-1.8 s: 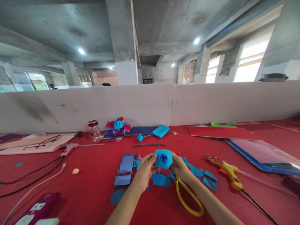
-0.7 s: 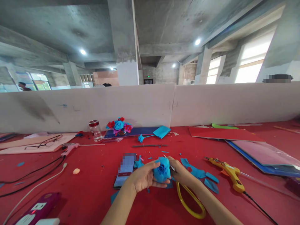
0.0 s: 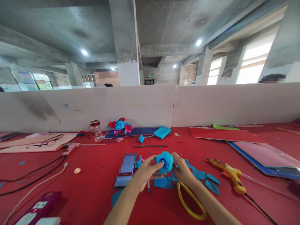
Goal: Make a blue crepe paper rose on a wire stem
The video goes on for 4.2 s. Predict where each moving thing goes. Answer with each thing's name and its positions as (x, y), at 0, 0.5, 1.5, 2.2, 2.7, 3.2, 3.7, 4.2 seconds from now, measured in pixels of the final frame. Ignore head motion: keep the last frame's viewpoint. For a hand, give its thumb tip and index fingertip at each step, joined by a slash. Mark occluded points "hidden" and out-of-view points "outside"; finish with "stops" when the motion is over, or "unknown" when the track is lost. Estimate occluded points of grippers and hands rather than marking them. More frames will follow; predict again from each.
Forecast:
left hand: (163, 162)/(163, 158) (159, 157)/(158, 151) (160, 158)/(159, 160) (158, 161)/(161, 163) (158, 160)/(158, 160) (161, 163)/(164, 161) (159, 169)/(166, 167) (160, 168)/(166, 168)
right hand: (170, 163)/(169, 169) (173, 161)/(167, 162) (168, 164)/(166, 169) (167, 164)/(165, 170) (167, 163)/(163, 166) (165, 169)/(161, 166) (165, 170)/(166, 172) (166, 170)/(165, 170)

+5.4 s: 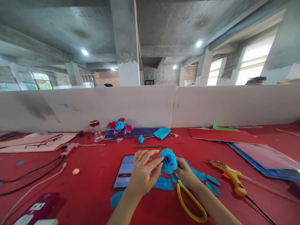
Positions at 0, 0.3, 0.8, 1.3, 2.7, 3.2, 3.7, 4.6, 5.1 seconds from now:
left hand: (159, 164)/(165, 157) (160, 165)/(166, 152) (160, 166)/(164, 160) (162, 165)/(164, 163) (167, 179)/(175, 176) (164, 167)/(165, 168) (161, 163)/(163, 164) (162, 159)/(162, 163) (161, 164)/(166, 162)
right hand: (167, 166)/(170, 171) (167, 166)/(170, 171) (171, 166)/(169, 168) (171, 167)/(167, 167) (171, 166)/(170, 169) (170, 163)/(169, 165) (171, 164)/(165, 160) (165, 169)/(165, 173) (164, 169)/(168, 175)

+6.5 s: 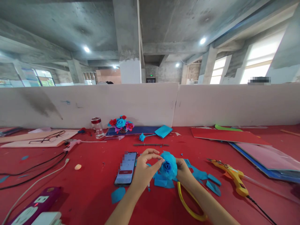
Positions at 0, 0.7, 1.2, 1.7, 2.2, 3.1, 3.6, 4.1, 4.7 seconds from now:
large blue crepe paper rose: (168, 166) (168, 166) (168, 164) (168, 164) (172, 159) (171, 161) (170, 162) (169, 161) (168, 163)
left hand: (163, 160)/(163, 160) (161, 157)/(163, 161) (161, 158)/(163, 158) (160, 160)/(165, 161) (166, 171)/(173, 164) (162, 161)/(164, 161) (162, 159)/(164, 164) (162, 159)/(163, 161) (162, 161)/(160, 159)
right hand: (165, 169)/(166, 173) (164, 170)/(167, 174) (166, 167)/(166, 171) (169, 166)/(169, 170) (172, 162)/(174, 163) (171, 162)/(169, 161) (171, 163)/(168, 163) (175, 165)/(170, 164) (178, 168)/(169, 162)

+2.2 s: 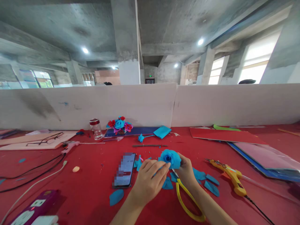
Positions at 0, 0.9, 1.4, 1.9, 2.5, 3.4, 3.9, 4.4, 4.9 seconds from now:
large blue crepe paper rose: (170, 159) (169, 162) (168, 163) (167, 162) (166, 164) (172, 162) (169, 162) (169, 162) (166, 165)
left hand: (163, 172)/(171, 165) (160, 162)/(162, 162) (160, 160)/(162, 164) (160, 160)/(161, 162) (160, 162)/(158, 160) (159, 158)/(161, 157) (156, 155)/(164, 158) (159, 158)/(164, 160) (155, 154)/(166, 160)
right hand: (170, 163)/(172, 164) (169, 163)/(167, 162) (169, 164)/(166, 164) (173, 166)/(168, 164) (176, 169)/(167, 162) (168, 162)/(170, 165) (169, 164)/(168, 165) (171, 165)/(170, 166) (169, 167)/(165, 166)

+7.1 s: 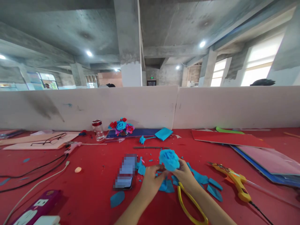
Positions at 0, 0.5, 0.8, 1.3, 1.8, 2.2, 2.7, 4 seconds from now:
large blue crepe paper rose: (169, 160) (165, 152) (168, 153) (168, 154) (166, 163) (170, 183) (169, 187) (156, 138)
left hand: (168, 172)/(170, 174) (167, 166)/(170, 170) (169, 169)/(171, 175) (172, 169)/(174, 174) (158, 168)/(163, 164) (158, 164)/(161, 164) (154, 163)/(157, 162) (164, 183)/(166, 182)
right hand: (167, 166)/(168, 165) (169, 160)/(167, 160) (172, 158)/(172, 161) (171, 159)/(173, 165) (173, 156)/(172, 166) (165, 163)/(163, 165) (167, 182)/(169, 183) (154, 133)/(153, 132)

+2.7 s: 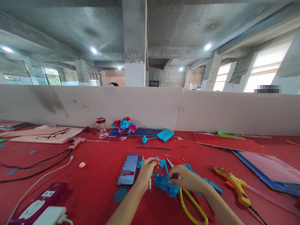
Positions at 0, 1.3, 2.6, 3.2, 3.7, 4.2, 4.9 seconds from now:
large blue crepe paper rose: (171, 187) (159, 139) (153, 141) stops
squarish blue paper petal: (160, 182) hidden hidden hidden (165, 173) (166, 176) (166, 176)
left hand: (157, 164)/(159, 162) (166, 183)/(167, 182) (168, 185)/(167, 184) (166, 181)/(165, 167) (160, 168)/(162, 169) (159, 172)/(162, 167) (113, 211)/(123, 204)
right hand: (170, 182)/(171, 184) (156, 134)/(156, 132) unknown

